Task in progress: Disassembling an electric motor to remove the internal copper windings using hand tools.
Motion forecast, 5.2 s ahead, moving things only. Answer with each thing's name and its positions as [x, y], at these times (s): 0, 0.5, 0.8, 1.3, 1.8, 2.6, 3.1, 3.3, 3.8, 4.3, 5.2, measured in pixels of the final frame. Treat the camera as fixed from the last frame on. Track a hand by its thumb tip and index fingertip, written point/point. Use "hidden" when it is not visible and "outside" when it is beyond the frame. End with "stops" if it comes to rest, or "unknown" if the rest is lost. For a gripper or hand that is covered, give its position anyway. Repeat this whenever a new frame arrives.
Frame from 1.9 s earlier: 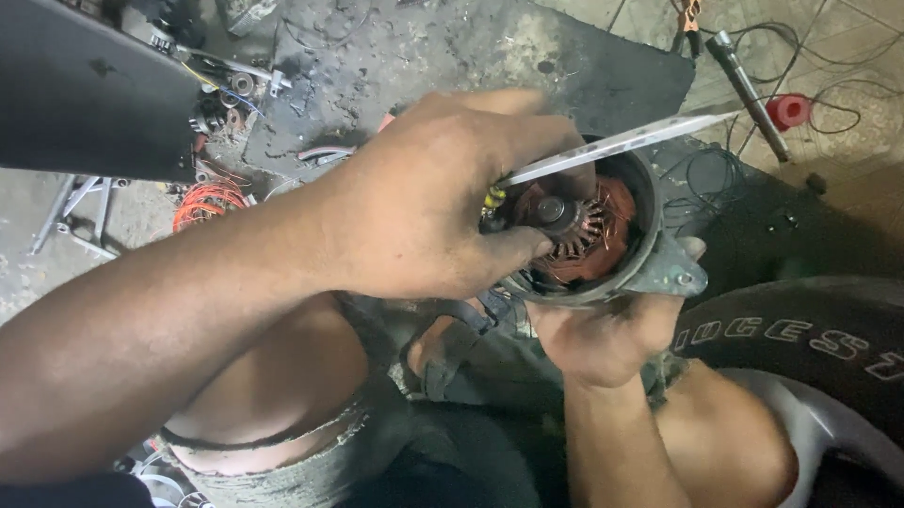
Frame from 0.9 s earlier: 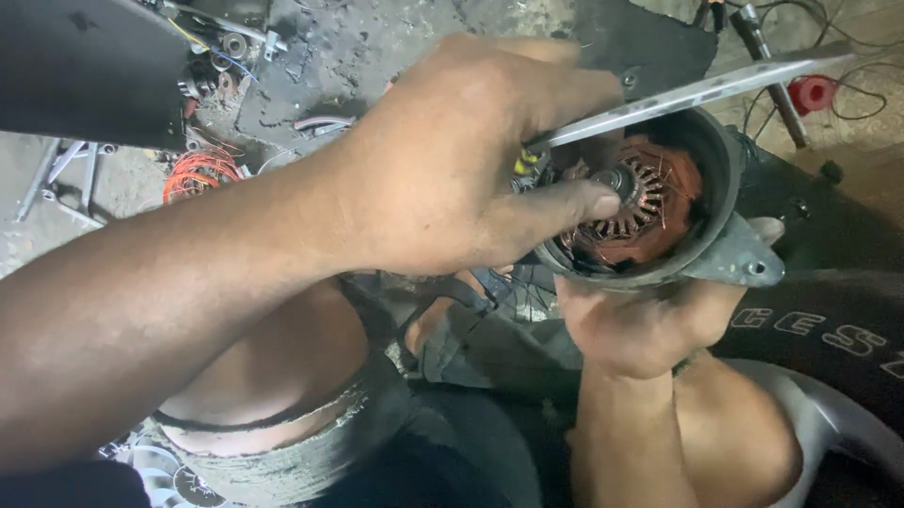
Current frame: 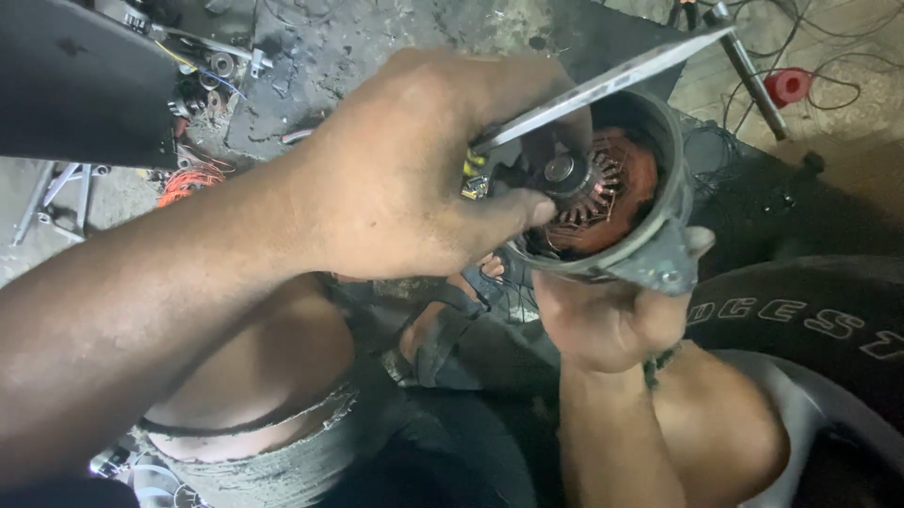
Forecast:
round gray metal motor housing: [596, 186] [584, 190] [584, 194] [586, 199] [578, 196] [630, 239] [554, 238] [542, 223] [504, 197] [403, 233] [406, 252]
copper-wound motor armature: [589, 188] [573, 187] [573, 190] [578, 198] [572, 194] [619, 232] [549, 229] [540, 223] [493, 195] [405, 234] [398, 256]
yellow-handled flat screwdriver: [508, 133] [498, 125] [498, 125] [508, 135] [507, 135] [511, 165] [527, 214] [524, 213] [474, 185] [396, 228] [322, 191]
left hand: [525, 209]/[561, 151] [515, 205]/[561, 148] [519, 208]/[554, 155] [544, 217]/[531, 182] [521, 209]/[547, 163] [529, 177]/[530, 150] [534, 255]/[519, 187] [527, 255]/[496, 194] [489, 208]/[461, 192] [397, 232]/[381, 235] [382, 261]/[376, 253]
right hand: [693, 246]/[643, 169] [648, 254]/[631, 152] [655, 263]/[617, 157] [653, 277]/[628, 166] [650, 281]/[622, 177] [688, 239]/[611, 186] [642, 219]/[562, 176] [630, 218]/[555, 176] [615, 205]/[501, 143] [409, 183]/[416, 209] [391, 221]/[428, 233]

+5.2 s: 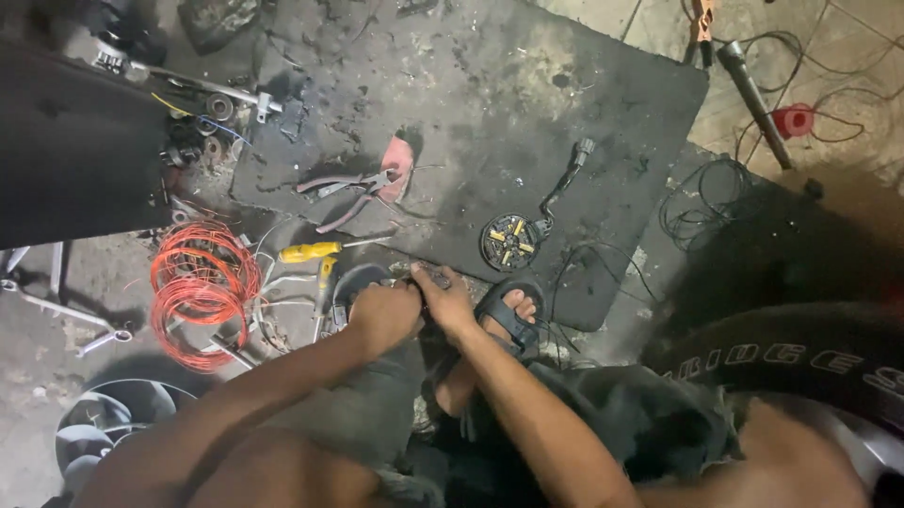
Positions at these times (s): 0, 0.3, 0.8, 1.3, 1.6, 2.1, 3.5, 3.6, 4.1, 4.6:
left hand: [410, 309]/[401, 300] [416, 310]/[400, 310] [423, 311]/[404, 304] [421, 314]/[405, 292] [422, 311]/[401, 293] [424, 307]/[404, 299] [419, 301]/[397, 290] [419, 300]/[398, 295] [422, 312]/[407, 309] [431, 316]/[415, 319]
right hand: [415, 267]/[445, 270] [422, 269]/[448, 269] [422, 264]/[450, 270] [409, 263]/[432, 265] [406, 267]/[428, 267] [421, 263]/[443, 267] [406, 256]/[443, 250] [403, 258]/[436, 252] [426, 277]/[425, 273] [418, 278]/[458, 280]

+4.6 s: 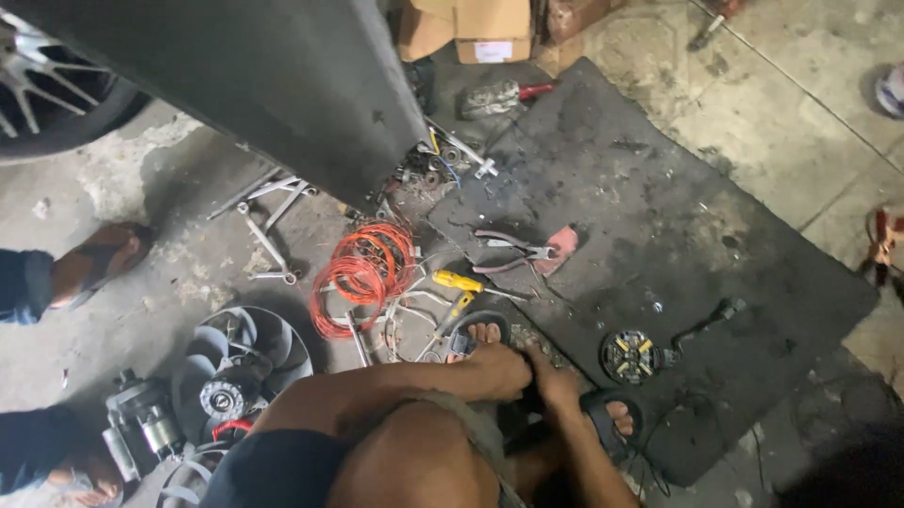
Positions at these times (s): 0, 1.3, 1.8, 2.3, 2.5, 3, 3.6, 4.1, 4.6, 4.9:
round gray metal motor housing: [531, 381] [530, 373] [536, 375] [537, 383] [534, 371] [530, 377] [544, 366] [555, 347] [557, 334] [554, 333]
copper-wound motor armature: hidden hidden hidden hidden hidden hidden [545, 363] [555, 346] [558, 333] [554, 333]
left hand: [516, 386]/[501, 380] [519, 389]/[504, 381] [520, 389]/[508, 383] [517, 392]/[504, 386] [518, 389]/[501, 384] [518, 388]/[496, 383] [518, 349]/[502, 348] [500, 332]/[490, 341] [496, 342]/[491, 346] [497, 349]/[489, 346]
right hand: [527, 346]/[552, 370] [527, 346]/[560, 362] [529, 348]/[551, 365] [530, 352]/[558, 367] [527, 362]/[543, 364] [523, 350]/[546, 368] [565, 329]/[567, 349] [604, 325]/[564, 322] [609, 316]/[563, 309] [607, 315]/[558, 307]

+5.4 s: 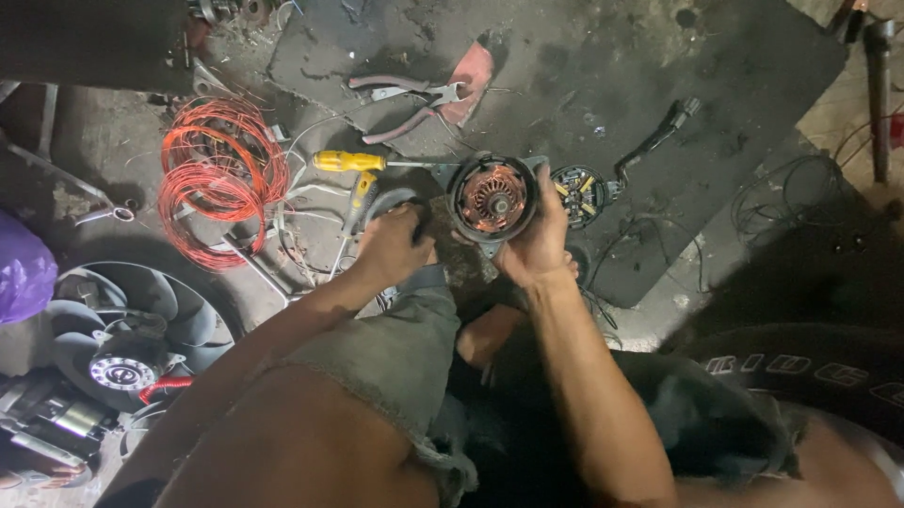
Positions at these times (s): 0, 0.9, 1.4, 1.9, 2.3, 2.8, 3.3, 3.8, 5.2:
round gray metal motor housing: [493, 200] [480, 228] [487, 228] [505, 224] [500, 221] [502, 216] [500, 223] [501, 223] [510, 220]
copper-wound motor armature: [493, 199] [475, 229] hidden hidden hidden [498, 218] [499, 225] [501, 225] [506, 227]
left hand: [430, 235]/[422, 218] [466, 244]/[449, 224] [470, 233]/[460, 229] [488, 222]/[481, 223] [480, 228]/[475, 220] [496, 240]/[478, 228] [496, 245]/[477, 236] [490, 241]/[477, 229] [506, 240]/[482, 234]
right hand: [553, 160]/[487, 163] [478, 190]/[507, 187] [484, 192]/[515, 199] [509, 189]/[537, 197] [506, 182]/[520, 198] [519, 189]/[522, 201] [518, 192]/[530, 201] [522, 190]/[530, 206] [518, 185]/[529, 210]

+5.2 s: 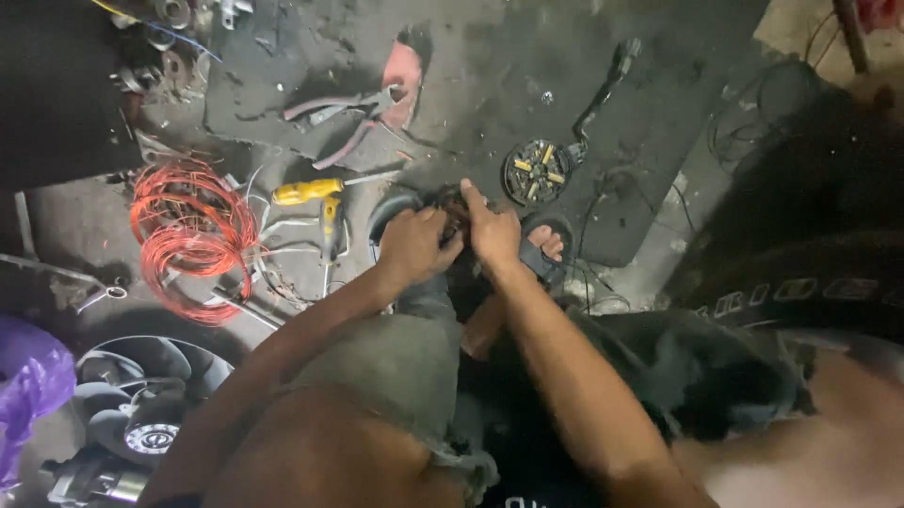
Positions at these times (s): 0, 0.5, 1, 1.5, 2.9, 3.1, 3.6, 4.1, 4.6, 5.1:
round gray metal motor housing: [456, 212] [452, 211] [453, 208] [477, 184] [613, 53] stops
copper-wound motor armature: [453, 220] [450, 219] [447, 244] [400, 125] [458, 70] [460, 53] [460, 53] [447, 53] [637, 108] [827, 126]
piece of reddish sandpaper: [401, 83] [401, 83] [401, 83] [401, 83] [401, 83] [401, 83] [387, 50] [341, 40] outside outside
left hand: [459, 232]/[437, 232] [458, 231]/[439, 229] [455, 255]/[432, 246] [408, 128]/[387, 143] [432, 111]/[445, 32] [412, 96]/[413, 32] [399, 68]/[387, 36] outside/[322, 18] outside [868, 71]/outside
right hand: [450, 176]/[477, 196] [450, 175]/[480, 192] [463, 176]/[470, 191] [507, 142]/[512, 160] [654, 208]/[690, 160] [580, 254]/[606, 178] [494, 150]/[523, 77] [443, 113]/[433, 13] [592, 180]/[702, 2] [754, 213]/outside

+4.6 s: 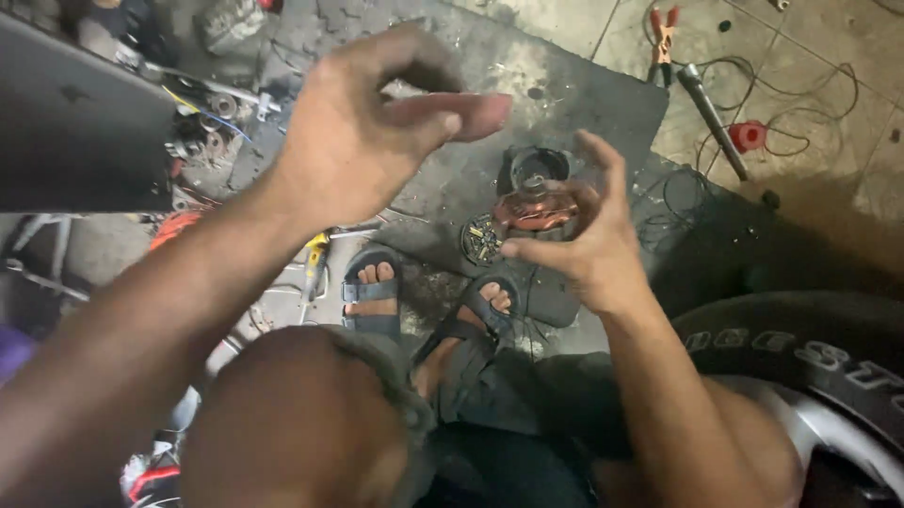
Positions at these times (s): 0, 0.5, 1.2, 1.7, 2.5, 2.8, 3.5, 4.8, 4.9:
copper-wound motor armature: [537, 207] [642, 222] [626, 195] [668, 188] [562, 236] [540, 236] [511, 243] [499, 241] [515, 237]
piece of reddish sandpaper: [452, 116] [602, 182] [620, 150] [590, 175] [547, 211] [530, 206] [504, 213] hidden hidden
left hand: [436, 124]/[441, 103] [590, 199]/[613, 168] [605, 216]/[636, 169] unknown
right hand: [512, 259]/[578, 136] [611, 283]/[696, 136] [644, 196]/[624, 157] [718, 172]/[674, 143] [599, 204]/[544, 199] [576, 203]/[527, 195] [527, 204]/[498, 214] [512, 212]/[503, 202] [533, 199]/[509, 210]

